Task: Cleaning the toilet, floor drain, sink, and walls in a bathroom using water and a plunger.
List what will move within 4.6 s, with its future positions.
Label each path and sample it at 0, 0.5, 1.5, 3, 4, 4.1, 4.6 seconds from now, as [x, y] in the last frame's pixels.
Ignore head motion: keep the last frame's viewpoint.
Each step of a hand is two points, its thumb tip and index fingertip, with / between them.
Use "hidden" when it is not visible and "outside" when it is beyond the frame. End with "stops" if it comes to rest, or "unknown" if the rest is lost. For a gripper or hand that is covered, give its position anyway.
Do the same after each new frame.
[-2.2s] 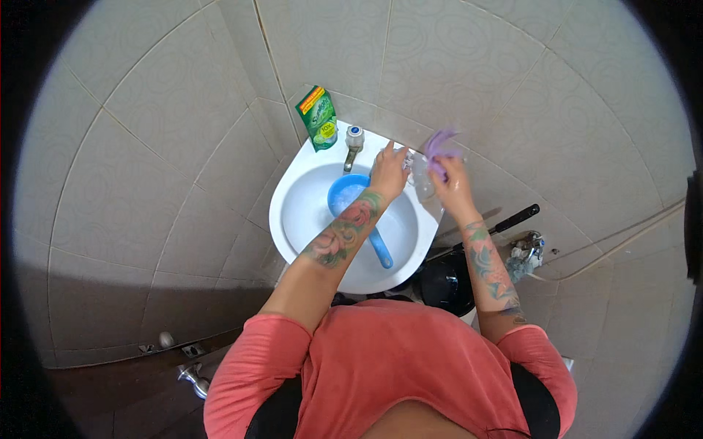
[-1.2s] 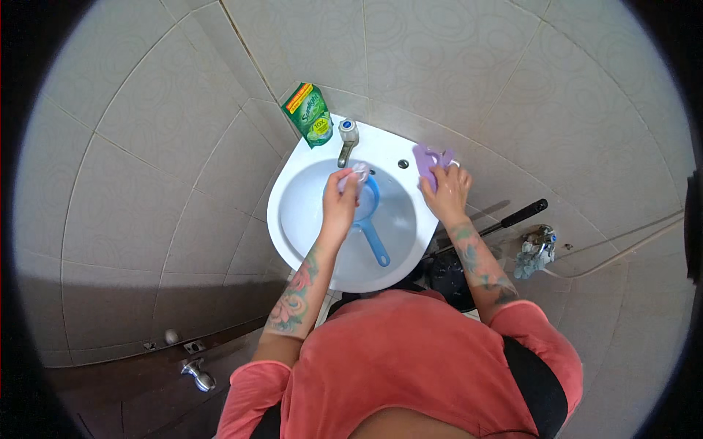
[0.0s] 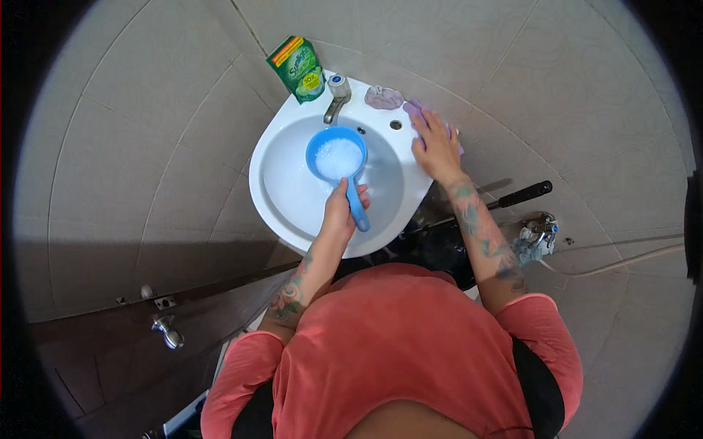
purple cleaning cloth: [428, 121] [362, 238] [291, 209] [374, 131] [375, 89] [354, 78] [313, 89]
blue plastic water dipper: [336, 156] [261, 165] [209, 233] [286, 180] [315, 178] stops
green dish soap pouch: [298, 69] [298, 69] [298, 69] [298, 69] [297, 70] [303, 69] [218, 129]
left hand: [341, 178]/[354, 182] [253, 198]/[265, 210] [207, 267]/[221, 275] [278, 208]/[287, 219] [298, 87]/[289, 88] [302, 79]/[306, 91] [220, 143]/[231, 139]
right hand: [417, 144]/[415, 118] [360, 264]/[344, 244] [306, 228]/[287, 214] [384, 167]/[384, 157] [380, 84]/[377, 80] [364, 74]/[357, 71] [302, 107]/[303, 93]

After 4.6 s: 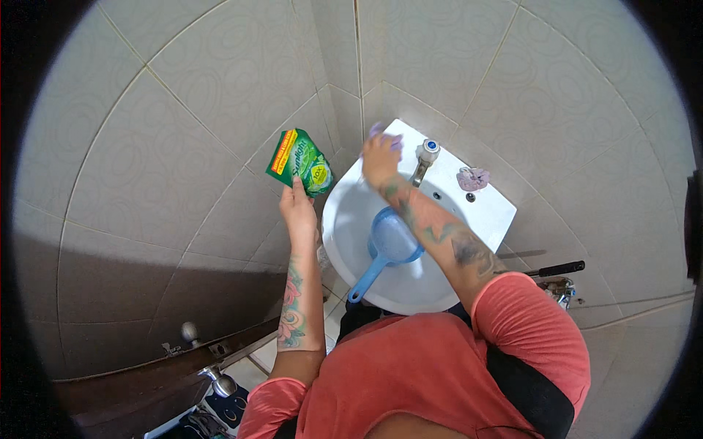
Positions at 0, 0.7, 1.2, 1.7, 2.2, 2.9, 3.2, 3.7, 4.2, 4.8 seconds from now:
purple cleaning cloth: [384, 137] [390, 235] [540, 28] [448, 86] [428, 100] [391, 92] [388, 104] outside hidden hidden
green dish soap pouch: [300, 162] [387, 132] [389, 132] [374, 144] [384, 208] stops
left hand: [295, 177]/[307, 175] [380, 143]/[380, 147] [376, 151]/[355, 135] [365, 150]/[361, 144] [358, 209]/[360, 193] [370, 180]/[355, 163] stops
right hand: [371, 153]/[374, 139] [390, 244]/[386, 235] [548, 57]/[539, 18] [453, 110]/[443, 104] [438, 122]/[427, 110] [406, 115]/[398, 108] [397, 115]/[394, 109] outside unknown

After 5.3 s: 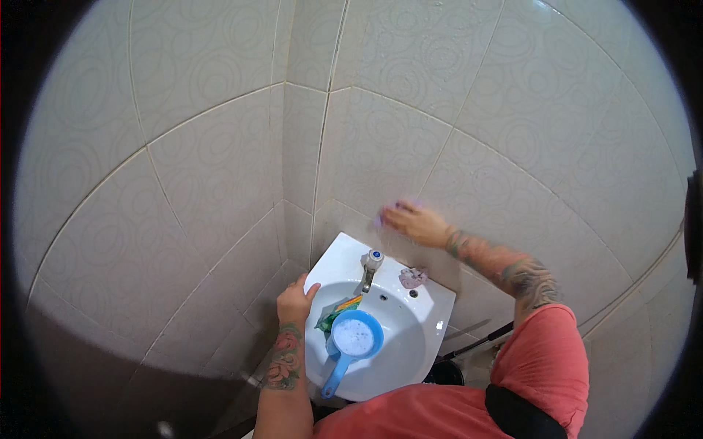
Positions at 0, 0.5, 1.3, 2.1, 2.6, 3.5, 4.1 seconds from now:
purple cleaning cloth: [393, 212] outside [317, 174] [313, 95] [369, 96] [480, 112] [499, 198]
left hand: [318, 286]/[304, 275] [317, 287]/[302, 277] [315, 287]/[301, 277] [320, 285]/[306, 276] [320, 288]/[306, 278] [310, 308]/[298, 301] [342, 352]/[343, 359]
right hand: [406, 229]/[387, 218] outside [306, 176]/[329, 161] [293, 127]/[293, 124] [306, 24]/[303, 15] [478, 133]/[471, 109] [489, 210]/[495, 190]

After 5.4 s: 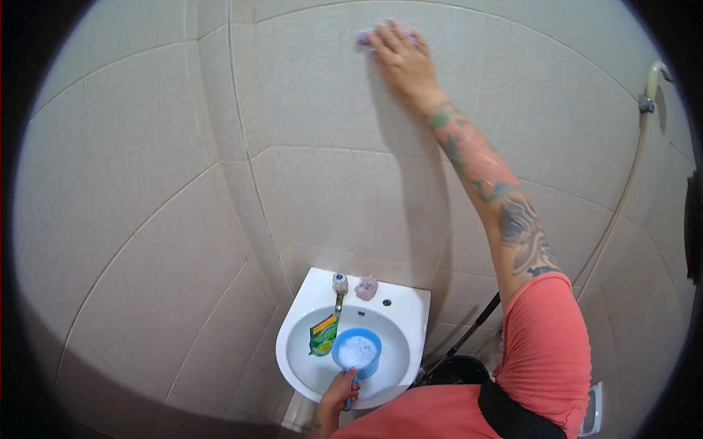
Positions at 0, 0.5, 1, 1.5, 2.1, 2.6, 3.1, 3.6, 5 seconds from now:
purple cleaning cloth: [382, 38] [532, 32] [634, 115] [434, 44] [594, 103] [549, 113] [450, 143] [580, 219] [545, 246]
right hand: [379, 52]/[374, 34] [530, 39]/[536, 26] [632, 118]/[637, 112] [424, 58]/[429, 37] [593, 115]/[600, 103] [542, 125]/[555, 111] [450, 159]/[448, 138] [584, 220]/[597, 213] [549, 245]/[557, 239]

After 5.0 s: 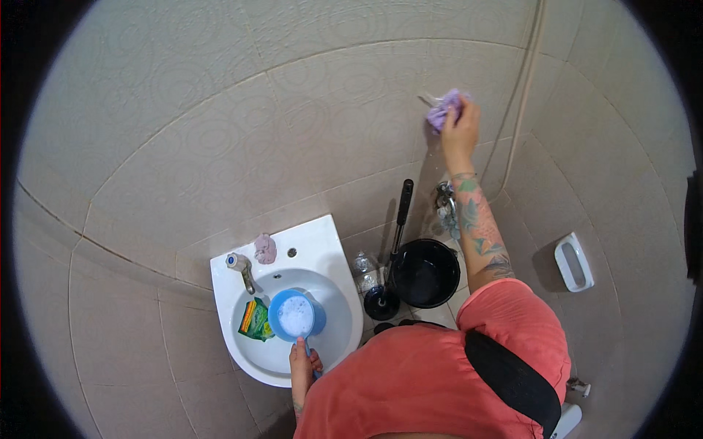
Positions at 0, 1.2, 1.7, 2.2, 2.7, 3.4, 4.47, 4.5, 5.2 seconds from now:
purple cleaning cloth: [445, 111] [494, 132] [317, 171] [330, 286] [485, 187] outside [537, 5] [540, 8] [548, 82]
blue plastic water dipper: [292, 315] [298, 320] [295, 318] [333, 298] [459, 242] [475, 207] [471, 198] [471, 198] [477, 210]
left hand: [298, 337]/[306, 345] [306, 345]/[306, 353] [302, 353]/[303, 357] [337, 341]/[327, 337] [445, 281]/[436, 284] [479, 238]/[475, 247] [475, 227]/[468, 235] [476, 227]/[468, 236] [480, 239]/[475, 245]
right hand: [449, 108]/[458, 98] [490, 130]/[499, 124] [306, 189]/[304, 180] [341, 300]/[329, 292] [492, 186]/[495, 172] [513, 7]/outside [526, 8]/outside [520, 15]/outside [531, 83]/[545, 72]

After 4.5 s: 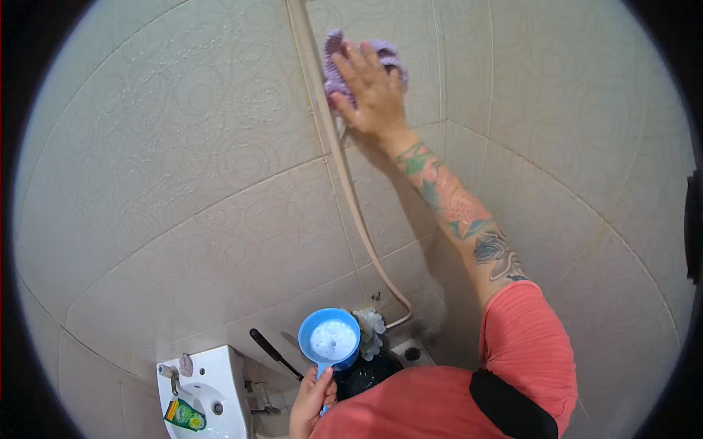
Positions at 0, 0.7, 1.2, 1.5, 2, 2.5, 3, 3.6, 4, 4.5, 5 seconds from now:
purple cleaning cloth: [360, 66] [429, 160] [427, 226] [390, 322] [455, 241] [458, 235] [469, 94] [517, 105] [516, 257] [513, 126] [581, 43]
blue plastic water dipper: [330, 337] [341, 348] [355, 347] [384, 341] [400, 340] [384, 348] [371, 342] [383, 339] [387, 353] stops
left hand: [330, 369]/[327, 375] [336, 380]/[338, 384] [348, 379]/[344, 385] [374, 365]/[366, 371] [391, 369]/[385, 374] [378, 378]/[375, 382] [370, 371]/[369, 373] [379, 370]/[378, 370] [380, 381]/[380, 380] [379, 388]/[375, 387] [382, 387]/[378, 386]
right hand: [334, 96]/[340, 56] [405, 173]/[423, 148] [426, 237]/[420, 228] [396, 330]/[387, 324] [461, 244]/[454, 232] [462, 249]/[457, 238] [474, 92]/[467, 86] [513, 127]/[503, 95] [522, 279]/[513, 259] [506, 161]/[498, 125] [569, 64]/[573, 25]

